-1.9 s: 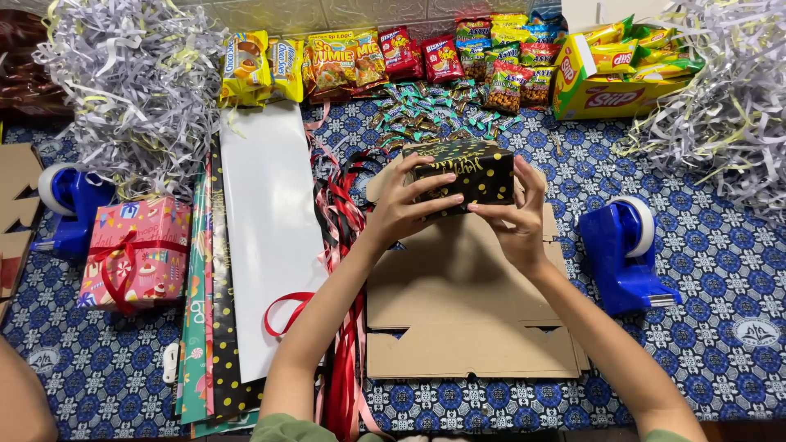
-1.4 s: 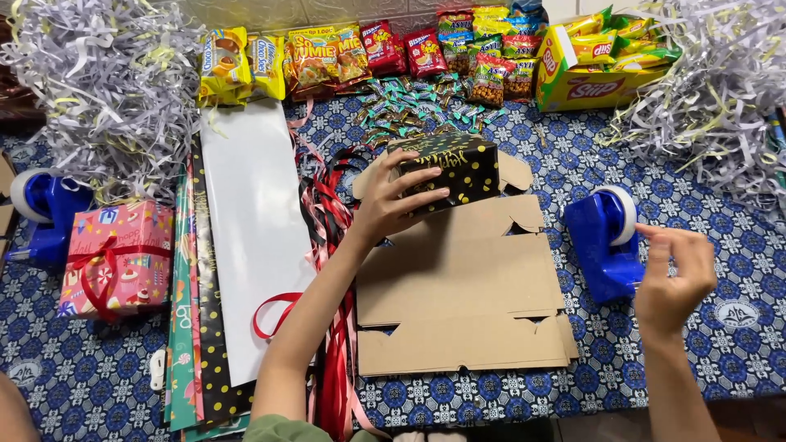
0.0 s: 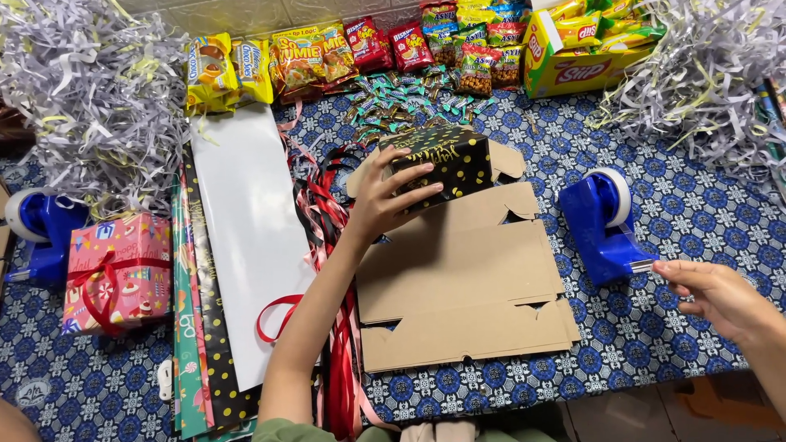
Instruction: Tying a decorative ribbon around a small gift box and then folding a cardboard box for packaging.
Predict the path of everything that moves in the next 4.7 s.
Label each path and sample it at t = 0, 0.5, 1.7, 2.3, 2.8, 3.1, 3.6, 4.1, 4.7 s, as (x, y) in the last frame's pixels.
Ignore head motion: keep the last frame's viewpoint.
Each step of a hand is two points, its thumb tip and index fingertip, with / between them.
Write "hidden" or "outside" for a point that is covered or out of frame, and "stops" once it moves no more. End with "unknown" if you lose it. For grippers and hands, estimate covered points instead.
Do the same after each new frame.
right hand: (659, 267)/(649, 272) (655, 273)/(646, 283) (642, 279)/(642, 284) (639, 349)/(635, 336) (527, 284)/(528, 277) (488, 263)/(491, 254) (466, 220)/(472, 201) (459, 205)/(484, 187) (456, 205)/(493, 198)

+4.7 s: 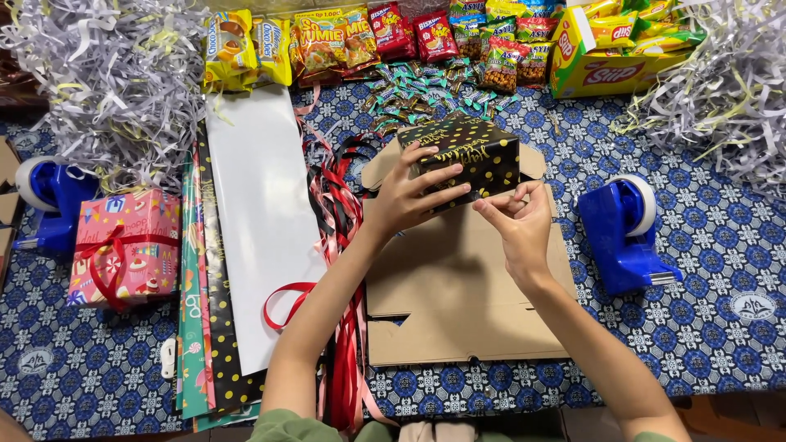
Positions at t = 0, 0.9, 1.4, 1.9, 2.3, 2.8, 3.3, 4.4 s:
black gift box with gold dots: (462, 157) (463, 160) (463, 160) (466, 163) (465, 161) (467, 161) (465, 167) (473, 180)
left hand: (456, 205)/(470, 188) (457, 202)/(472, 191) (458, 205)/(478, 197) (458, 211)/(482, 201) (450, 207)/(479, 196) (449, 208)/(480, 200) (466, 224)/(475, 209) (439, 165)/(425, 137)
right hand: (480, 202)/(518, 197) (480, 197)/(517, 197) (481, 198)/(509, 198) (479, 202)/(500, 194) (493, 202)/(488, 224) (504, 216)/(488, 213) (508, 206)/(501, 195) (498, 193)/(511, 148)

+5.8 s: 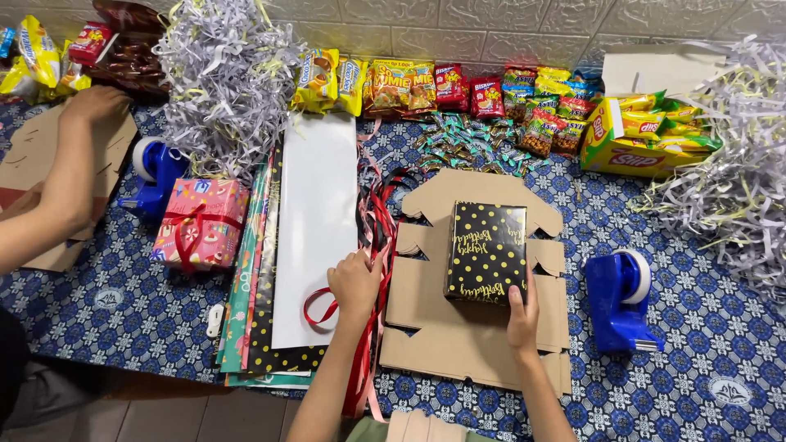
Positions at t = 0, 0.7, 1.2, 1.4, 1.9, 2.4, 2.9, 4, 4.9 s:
red satin ribbon: (372, 273) (330, 257) (391, 288) (406, 302) (495, 278) (490, 237) (485, 225) (474, 198) (475, 195)
left hand: (381, 256)/(369, 273) (306, 181)/(299, 188) (444, 216)/(447, 213) (479, 210)/(477, 210) (384, 144)/(394, 150) (243, 131)/(243, 138) (256, 135)/(267, 136) (307, 175)/(278, 164) (454, 200)/(450, 203)
right hand: (513, 287)/(526, 260) (512, 288)/(524, 261) (468, 283)/(473, 247) (427, 288)/(418, 276) (519, 314)/(510, 319) (637, 299)/(630, 282) (638, 261)/(625, 249) (542, 204)/(543, 195) (496, 255)/(520, 240)

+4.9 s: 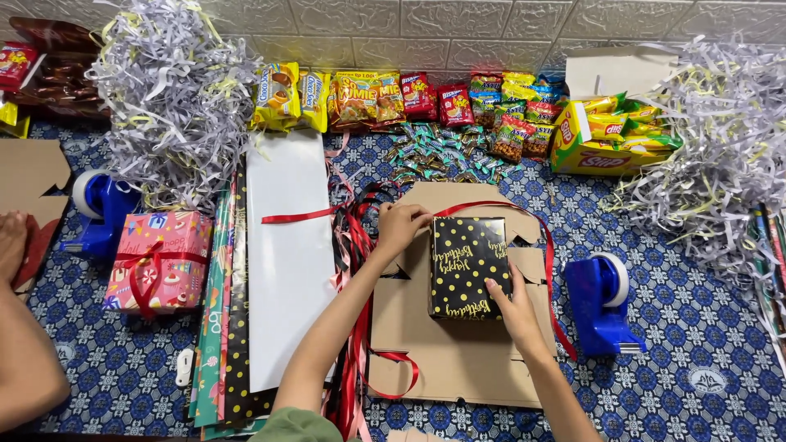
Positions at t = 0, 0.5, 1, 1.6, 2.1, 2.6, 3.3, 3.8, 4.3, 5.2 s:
black gift box with gold dots: (469, 268) (469, 266) (469, 267) (468, 268) (448, 283) (467, 295) (491, 247) (494, 251) (458, 216) (467, 266)
red satin ribbon: (454, 209) (448, 202) (449, 218) (447, 217) (449, 217) (452, 221) (440, 242) (434, 251) (422, 254) (417, 261)
left hand: (433, 215)/(429, 218) (423, 214)/(428, 205) (422, 224)/(424, 227) (426, 220)/(428, 218) (432, 221)/(434, 221) (441, 226)/(441, 226) (433, 237)/(435, 241) (420, 247)/(416, 250) (418, 251)/(415, 254) (410, 257)/(413, 254)
right hand: (482, 277)/(504, 256) (488, 281)/(506, 263) (484, 284)/(501, 263) (491, 285)/(506, 266) (477, 288)/(502, 269) (494, 301)/(511, 272) (519, 239)/(507, 234) (522, 232)/(506, 236) (482, 195)/(472, 203) (491, 251)/(490, 244)

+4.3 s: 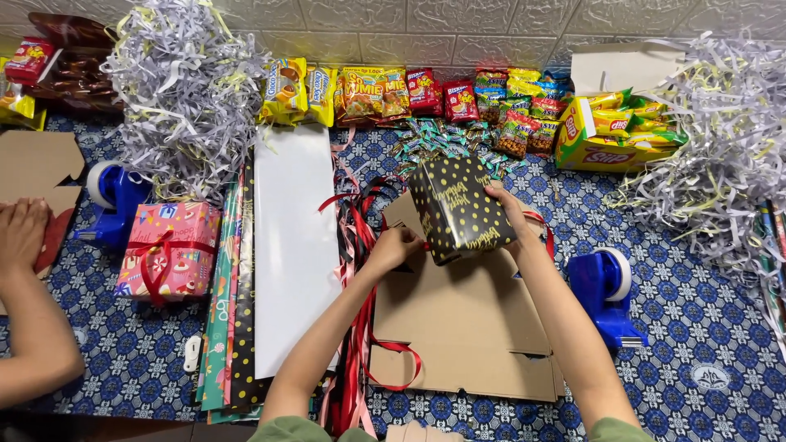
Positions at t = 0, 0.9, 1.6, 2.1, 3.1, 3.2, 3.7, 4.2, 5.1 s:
black gift box with gold dots: (462, 209) (470, 258) stops
red satin ribbon: (426, 247) (421, 253) (423, 252) (423, 254) (427, 252) (428, 253) (429, 256) (432, 258) (434, 267)
left hand: (422, 243)/(419, 246) (414, 249)/(417, 246) (417, 255)/(415, 249) (412, 257)/(409, 260) (316, 240)/(314, 254) (299, 239)/(295, 254) (257, 240)/(261, 249) (266, 228)/(272, 232) (421, 175)/(427, 174)
right hand: (486, 188)/(476, 196) (494, 243)/(493, 238) (512, 281)/(512, 262) (530, 270)/(527, 273) (589, 260)/(577, 258) (601, 264)/(595, 258) (669, 271)/(673, 263) (697, 260)/(707, 264) (579, 231)/(576, 233)

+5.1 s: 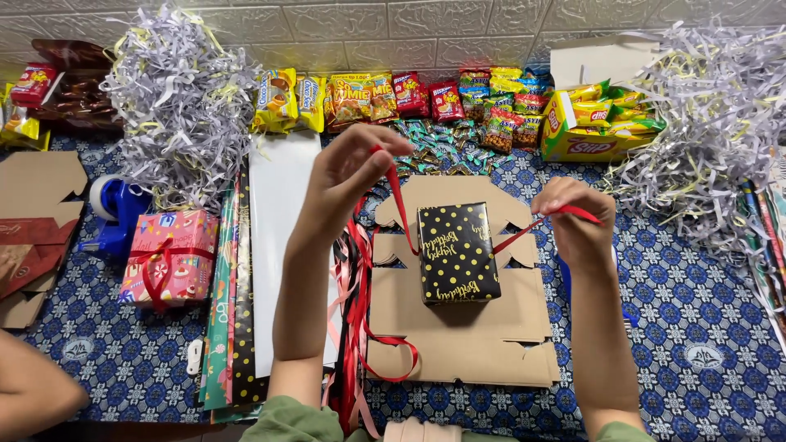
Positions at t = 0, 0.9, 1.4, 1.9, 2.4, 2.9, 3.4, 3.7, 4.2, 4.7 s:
red satin ribbon: (413, 248) (421, 251) (502, 234) (501, 232) (477, 220) (461, 234) (455, 220) stops
left hand: (388, 156)/(396, 157) (480, 193)/(499, 201) (506, 173)/(500, 170) (522, 179)/(514, 175) (517, 179)/(514, 148) (507, 179)/(510, 172) (511, 173)/(517, 162) (522, 182)/(524, 135) (521, 176)/(519, 135) (526, 174)/(518, 138)
right hand: (552, 210)/(550, 212) (531, 208)/(528, 208) (516, 192)/(515, 192) (530, 172)/(522, 172) (519, 175)/(520, 172) (515, 170)/(509, 172) (530, 167)/(514, 184) (531, 169)/(514, 185) (531, 170)/(512, 178) (541, 165)/(522, 176)

